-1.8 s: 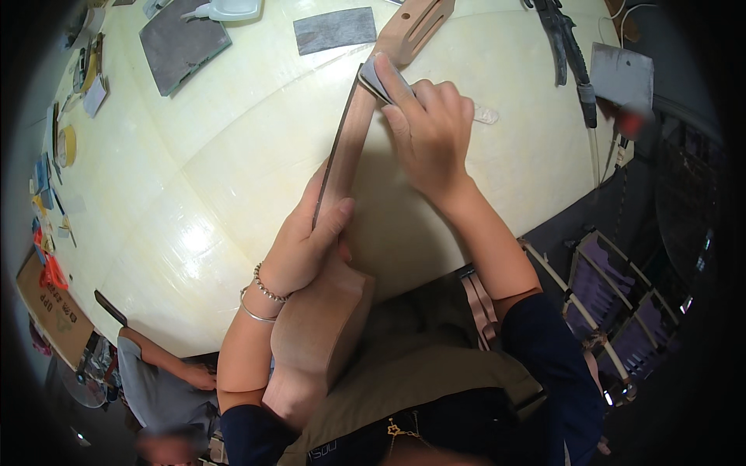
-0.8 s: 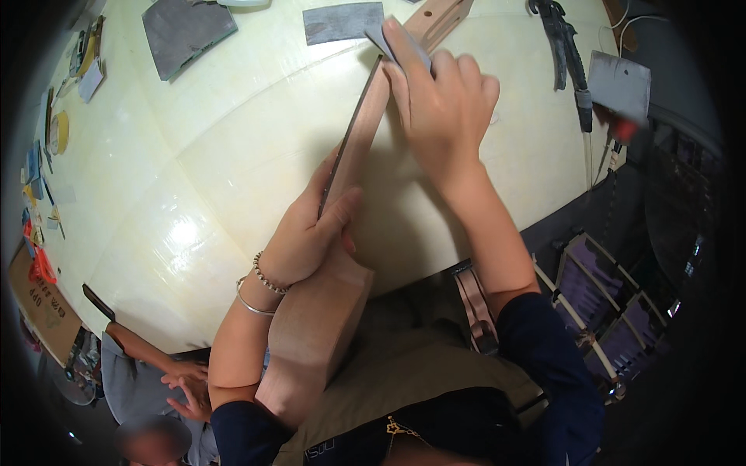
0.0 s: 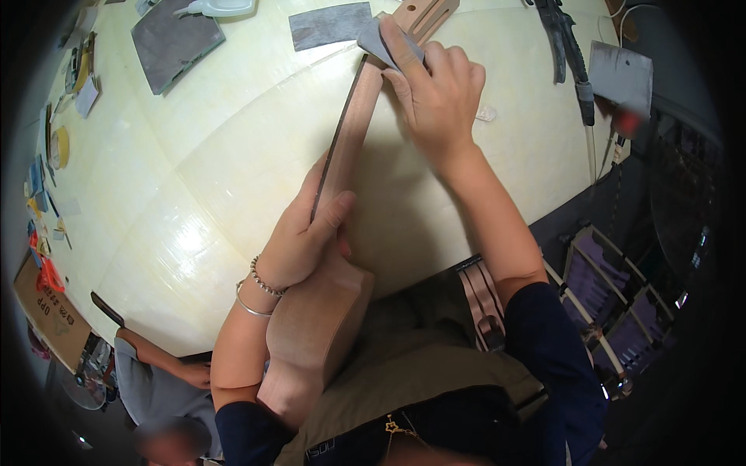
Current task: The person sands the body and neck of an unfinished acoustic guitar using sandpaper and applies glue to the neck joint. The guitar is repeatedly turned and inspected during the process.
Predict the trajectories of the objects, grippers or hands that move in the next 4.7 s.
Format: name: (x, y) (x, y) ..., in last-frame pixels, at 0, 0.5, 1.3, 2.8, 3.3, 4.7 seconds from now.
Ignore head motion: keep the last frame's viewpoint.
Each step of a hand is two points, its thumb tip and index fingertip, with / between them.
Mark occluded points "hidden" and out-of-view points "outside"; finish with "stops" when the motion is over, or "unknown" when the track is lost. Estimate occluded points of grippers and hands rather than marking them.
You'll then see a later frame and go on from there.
unfinished wooden guitar: (330, 259) (327, 257) (281, 302) (293, 134) (311, 177) (375, 406)
gray sandpaper block: (378, 42) (408, 6) (515, 53) stops
left hand: (351, 199)/(342, 161) (348, 197)/(341, 159) (281, 422)/(149, 329) (106, 450)/(63, 394) unknown
right hand: (389, 76)/(385, 30) (419, 45)/outside unknown

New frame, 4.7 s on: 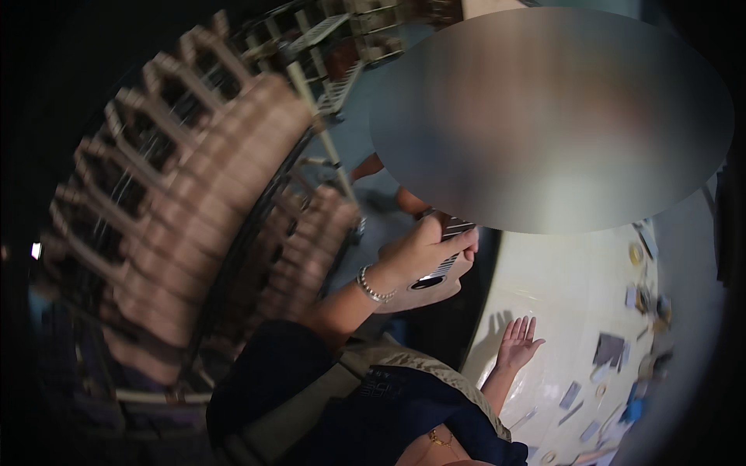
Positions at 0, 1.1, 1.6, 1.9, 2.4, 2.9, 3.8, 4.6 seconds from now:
unfinished wooden guitar: (434, 266) (152, 398) (128, 355) (131, 344) (140, 344) (140, 344) hidden hidden
unfinished wooden guitar: hidden (116, 357) (116, 357) (116, 357) (115, 357) (190, 382) (500, 286) (529, 339)
left hand: (476, 233)/(477, 227) (75, 377)/(58, 369) (63, 313)/(56, 308) (70, 297)/(62, 303) (93, 327)/(96, 336) (155, 380)/(146, 384) (466, 206)/(478, 209) (561, 228)/(569, 251)
right hand: (545, 338)/(533, 318) (407, 277)/(396, 278) (431, 284)/(422, 282) (420, 291)/(411, 288) (416, 297)/(408, 295) (422, 293)/(413, 292) (576, 389)/(587, 382) (507, 444)/(524, 424)

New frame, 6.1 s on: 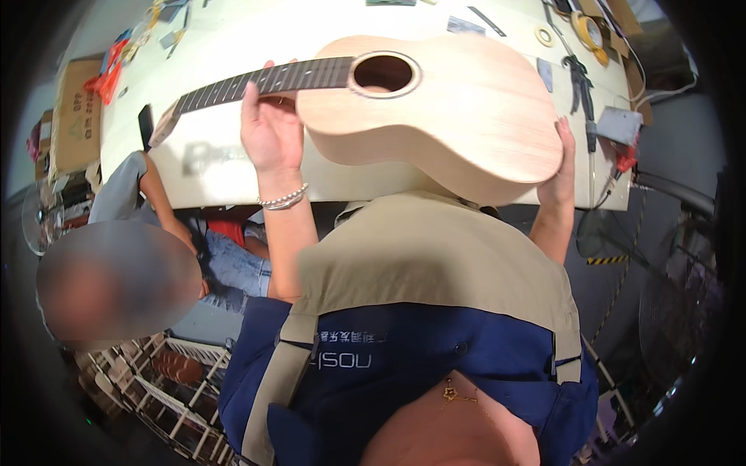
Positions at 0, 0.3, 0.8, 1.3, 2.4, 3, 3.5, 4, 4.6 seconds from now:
unfinished wooden guitar: (390, 99) (387, 125) (380, 125) (350, 105) (365, 88) stops
thin metal scraper blade: (502, 91) (502, 91) (502, 91) (482, 73) outside outside outside (393, 6) (390, 6)
left hand: (242, 87)/(274, 64) (245, 88)/(275, 72) (222, 94)/(258, 65) outside outside outside stops
right hand: (564, 118)/(535, 102) (556, 126)/(514, 125) (522, 133)/(498, 133) (483, 83)/(491, 79) (400, 38)/(395, 30) (396, 34)/(392, 24) (400, 37)/(393, 27) (419, 61)/(412, 49) (412, 60)/(405, 48)

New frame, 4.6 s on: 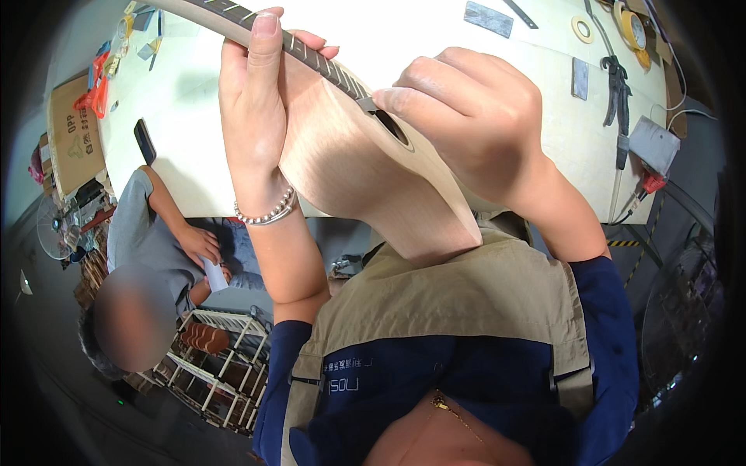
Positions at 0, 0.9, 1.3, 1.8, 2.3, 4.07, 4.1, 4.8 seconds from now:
unfinished wooden guitar: (356, 151) (351, 152) (405, 108) (428, 149) (436, 138) (359, 154) stops
thin metal scraper blade: (368, 104) hidden hidden hidden hidden (330, 92) (330, 93) (350, 100)
left hand: (260, 19)/(286, 14) (235, 29)/(266, 20) (181, 91)/(218, 24) (227, 145)/(251, 99) (230, 195)/(233, 122) (372, 121)/(304, 86) stops
right hand: (418, 112)/(408, 100) (505, 101)/(503, 94) (581, 136)/(536, 115) (583, 212)/(589, 145) (550, 191)/(563, 150) (367, 92)/(354, 89) (368, 93)/(355, 90) (374, 100)/(365, 98)

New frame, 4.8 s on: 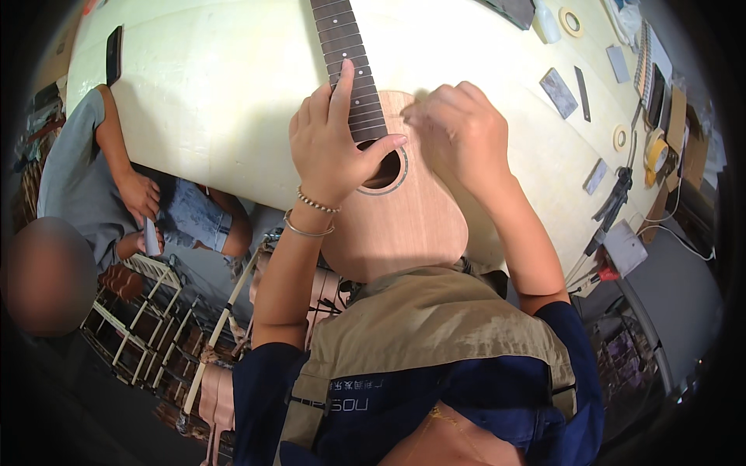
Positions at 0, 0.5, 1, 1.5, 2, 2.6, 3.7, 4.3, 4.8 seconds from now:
unfinished wooden guitar: (382, 178) (382, 178) (383, 180) (383, 180) (380, 178) (414, 156) (467, 167) (472, 179) (496, 154)
thin metal scraper blade: (407, 118) (403, 143) (401, 140) (403, 143) (396, 135) (549, 165) stops
left hand: (406, 141)/(351, 66) (406, 145)/(352, 66) (406, 144)/(352, 66) (407, 152)/(353, 67) (410, 157)/(350, 65) outside (443, 273)/(184, 111) (359, 114)/(240, 41) (292, 50)/(274, 21)
right hand: (424, 125)/(418, 119) (424, 139)/(419, 133) (422, 140)/(420, 135) (425, 147)/(418, 140) (422, 139)/(414, 130) (499, 231)/(518, 186) (503, 228)/(521, 214) (511, 273)/(557, 253) (514, 292)/(597, 281)

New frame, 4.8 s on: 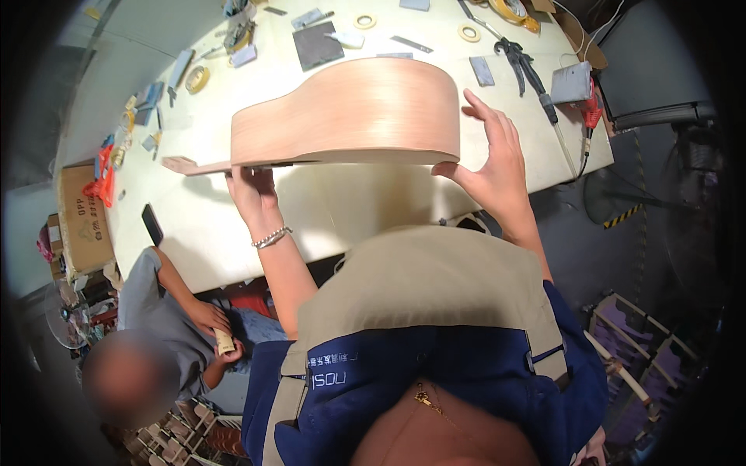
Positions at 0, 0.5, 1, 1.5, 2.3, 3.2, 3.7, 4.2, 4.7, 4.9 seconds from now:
unfinished wooden guitar: (332, 116) (292, 90) (321, 139) (311, 174) (356, 134) (344, 140) (341, 141) (361, 161) (378, 176) (377, 173)
gray sandpaper block: (481, 71) (481, 71) (481, 71) (481, 71) (481, 71) (481, 71) (481, 71) (481, 71) (481, 67) (462, 55)
left hand: (239, 154)/(228, 150) (211, 154)/(222, 152) (229, 153)/(239, 137) (222, 150)/(222, 146) (247, 123)/(278, 70) (225, 143)/(245, 119) (224, 150)/(247, 129) (255, 158)/(270, 149) (297, 180)/(300, 186) (324, 176)/(314, 175)
right hand: (437, 168)/(468, 93) (406, 162)/(439, 59) (498, 150)/(456, 102) (425, 182)/(437, 121) (414, 172)/(425, 107) (470, 149)/(464, 122) (491, 133)/(464, 119) (463, 137)/(470, 114) (470, 73)/(491, 70) (458, 63)/(468, 52)

